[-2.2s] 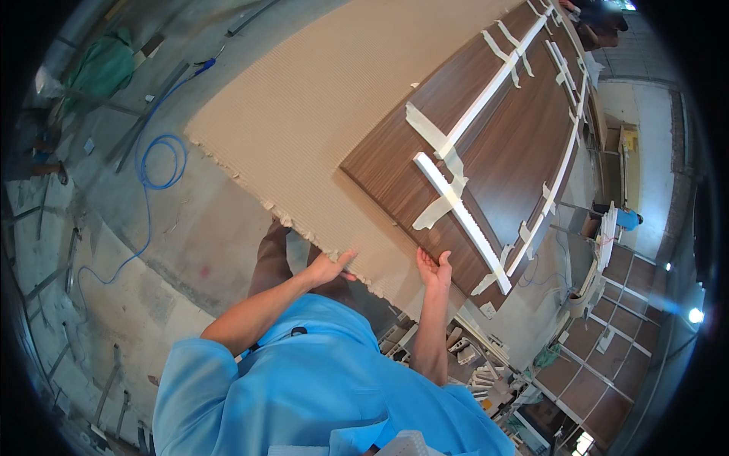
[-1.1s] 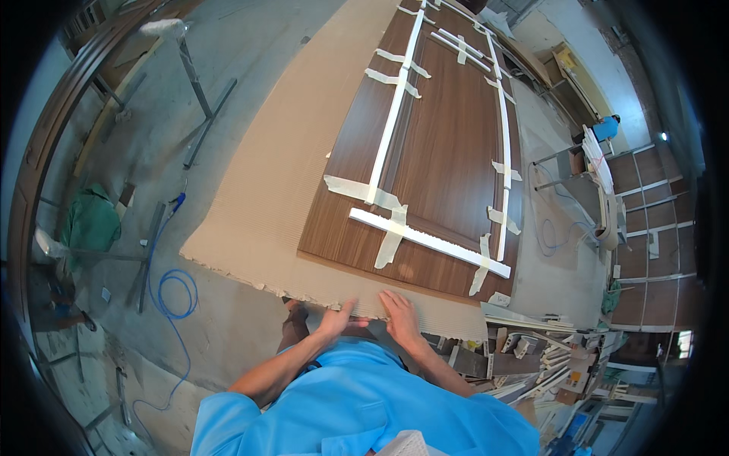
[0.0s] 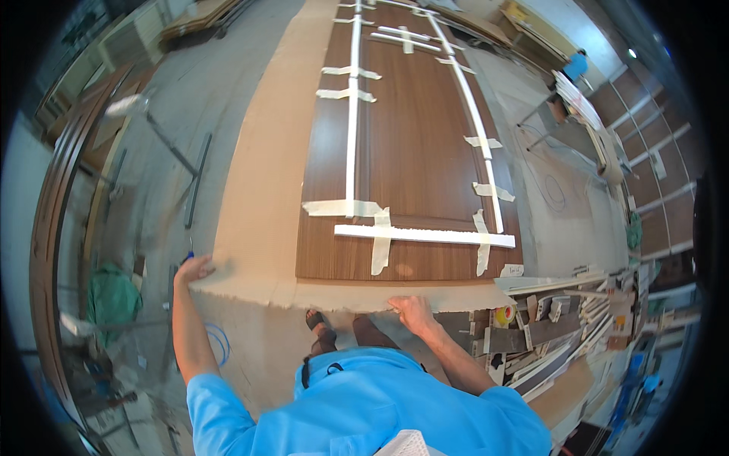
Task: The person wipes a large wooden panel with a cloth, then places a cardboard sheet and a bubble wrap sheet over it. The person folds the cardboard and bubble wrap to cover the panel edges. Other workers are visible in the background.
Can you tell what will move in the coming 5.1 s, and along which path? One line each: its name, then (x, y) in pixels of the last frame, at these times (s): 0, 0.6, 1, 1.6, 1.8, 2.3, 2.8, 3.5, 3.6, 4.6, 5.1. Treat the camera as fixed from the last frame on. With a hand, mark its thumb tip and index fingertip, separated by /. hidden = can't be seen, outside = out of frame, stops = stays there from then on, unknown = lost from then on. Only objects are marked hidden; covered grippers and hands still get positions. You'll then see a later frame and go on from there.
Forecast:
brown corrugated cardboard sheet: (273, 142) (274, 136) (286, 68) stops
left hand: (208, 255)/(211, 259) (218, 288)/(223, 283) (226, 292)/(226, 290) (263, 286)/(249, 279) (324, 268)/(312, 254) (440, 230)/(440, 219) (447, 240)/(445, 232) (419, 273)/(415, 265) (413, 280)/(408, 272) (419, 289)/(415, 278) (521, 236)/(521, 227)
right hand: (402, 309)/(392, 303) (384, 337)/(385, 324) (409, 374)/(408, 375) (449, 367)/(446, 366) (465, 359)/(462, 361) (483, 336)/(481, 336) (496, 283)/(492, 284) (496, 284)/(495, 286) (497, 286)/(495, 288) (529, 237)/(532, 233) (502, 139)/(501, 132)

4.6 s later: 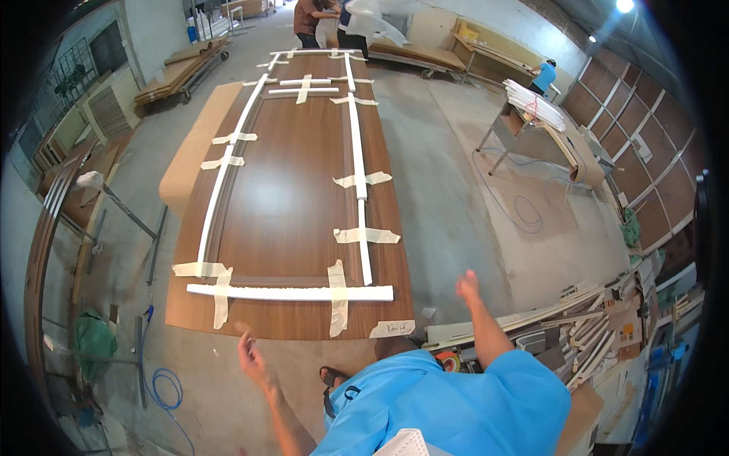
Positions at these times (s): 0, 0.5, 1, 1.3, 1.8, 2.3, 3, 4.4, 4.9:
white ribbed foam wrap sheet: (382, 23) (382, 23) (382, 23) (382, 23) (305, 80) (259, 146) (249, 232) (168, 272) (177, 278)
left hand: (254, 345)/(250, 335) (403, 284)/(402, 273) (401, 266)/(397, 255) (396, 260)/(389, 251) (381, 291)/(371, 286) (316, 299)/(296, 298) (322, 336)/(309, 326) (135, 343)/(136, 334) (134, 306)/(139, 302)
right hand: (458, 277)/(465, 271) (399, 169)/(402, 161) (391, 82)/(392, 73) (337, 62)/(337, 61) (291, 136)/(288, 133) (298, 221)/(290, 220) (336, 341)/(329, 336) (237, 254)/(245, 231) (256, 277)/(270, 263)

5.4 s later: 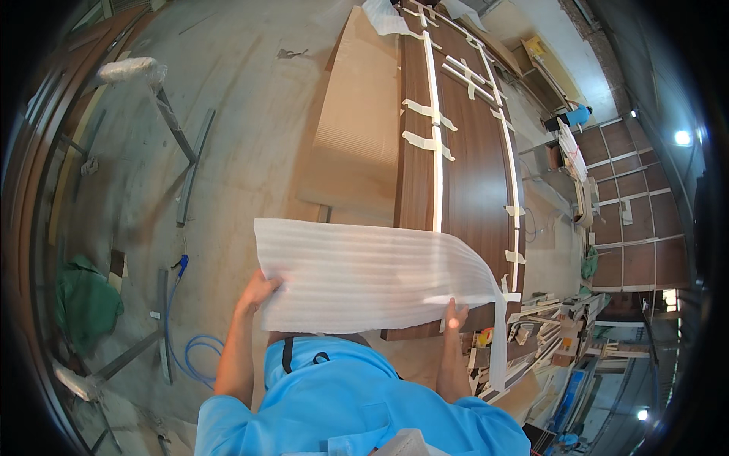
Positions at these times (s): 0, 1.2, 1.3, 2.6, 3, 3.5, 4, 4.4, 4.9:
white ribbed foam wrap sheet: (387, 274) (392, 308) (391, 312) (378, 164) (379, 182) (394, 194) (379, 181) (359, 152) (351, 166)
left hand: (282, 281)/(286, 270) (274, 287)/(285, 292) (275, 289)/(286, 295) (366, 296)/(374, 297) (302, 273)/(310, 270) (358, 202)/(351, 174) (386, 117)/(388, 97) (377, 99)/(369, 76) (393, 120)/(400, 107)
right hand: (452, 298)/(466, 303) (514, 313)/(500, 297) (517, 315)/(503, 299) (405, 255)/(422, 246) (417, 270)/(419, 258) (425, 265)/(422, 252) (422, 300)/(420, 300) (381, 336)/(378, 340) (357, 344)/(358, 354)

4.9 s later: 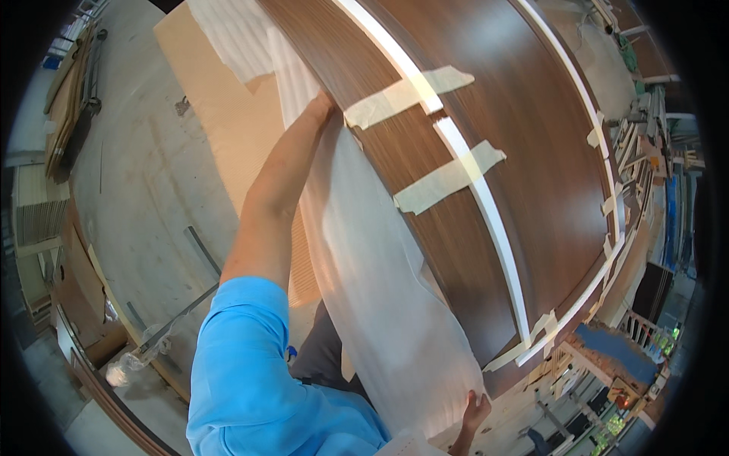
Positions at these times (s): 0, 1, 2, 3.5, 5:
white ribbed foam wrap sheet: (359, 239) (387, 300) (397, 302) (443, 331) (440, 331)
brown wooden door panel with taped foam strips: (513, 114) (513, 114) (513, 114) (522, 133) (518, 113)
left hand: (352, 96)/(344, 66) (384, 386)/(360, 371) (450, 379)/(451, 366) (504, 356)/(496, 349) (524, 376)/(521, 368)
right hand: (472, 393)/(475, 397) (457, 378)/(451, 373) (463, 368)/(459, 364) (533, 338)/(516, 334) (532, 336)/(515, 332)

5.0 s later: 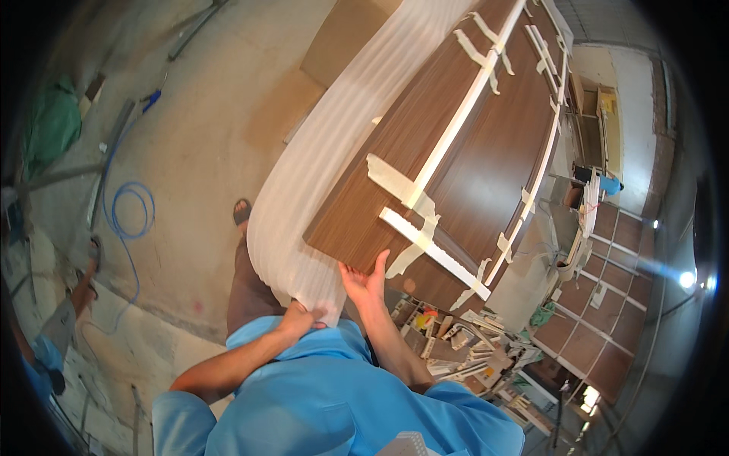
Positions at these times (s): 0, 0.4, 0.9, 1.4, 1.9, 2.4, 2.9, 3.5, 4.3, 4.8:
brown corrugated cardboard sheet: (347, 40) (347, 40) (347, 40) (347, 40) (347, 40) (347, 40) (355, 23) (338, 23) (286, 115) (294, 87)
white ribbed foam wrap sheet: (325, 148) (372, 99) (397, 57) (412, 41) (417, 38) (343, 87) (377, 116) (372, 79) (319, 169) (334, 151)
left hand: (325, 309)/(327, 299) (332, 311)/(330, 304) outside (441, 4)/(435, 5) (447, 22)/(456, 13) (428, 16)/(433, 13) (325, 34)/(324, 27) (268, 104)/(266, 95) (217, 178)/(224, 166) (208, 165)/(219, 152)
right hand: (386, 251)/(361, 245) (338, 280)/(330, 274) (318, 295)/(317, 291) (301, 306)/(301, 304) (311, 316)/(316, 316) (310, 314)/(308, 313) (341, 324)/(344, 324) (339, 302)/(344, 304) (331, 271)/(342, 262) (355, 297)/(342, 289)

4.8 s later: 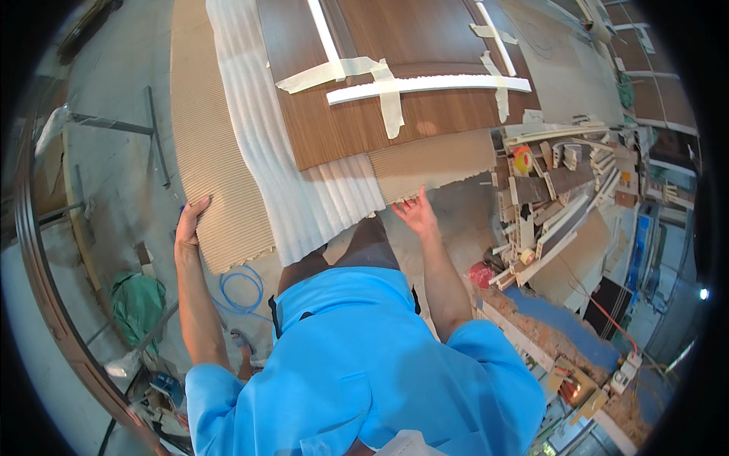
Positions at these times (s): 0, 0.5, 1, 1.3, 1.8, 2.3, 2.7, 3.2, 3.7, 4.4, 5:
brown corrugated cardboard sheet: (205, 114) (200, 130) (190, 103) (205, 109) (217, 83) (280, 29) (307, 33) (306, 42) (304, 24) (320, 73) (324, 76)
white ribbed foam wrap sheet: (253, 108) (253, 108) (242, 75) (252, 81) (256, 67) hidden hidden hidden hidden hidden (354, 234)
left hand: (207, 198)/(213, 187) (191, 261)/(205, 236) (290, 218)/(294, 209) (316, 224)/(306, 216) (328, 224)/(326, 216) (229, 71)/(222, 70) (323, 61)/(304, 37) (358, 82)/(345, 51) (365, 126)/(353, 95) (318, 167)/(321, 170) (315, 177)/(325, 176)
right hand: (419, 187)/(408, 190) (419, 185)/(418, 186) (421, 174)/(421, 180) (415, 189)/(411, 199) (320, 217)/(318, 195) (357, 214)/(353, 213) (364, 213)/(356, 213) (368, 250)/(361, 255) (329, 70)/(337, 48) (324, 86)/(345, 46) (327, 91)/(343, 45)

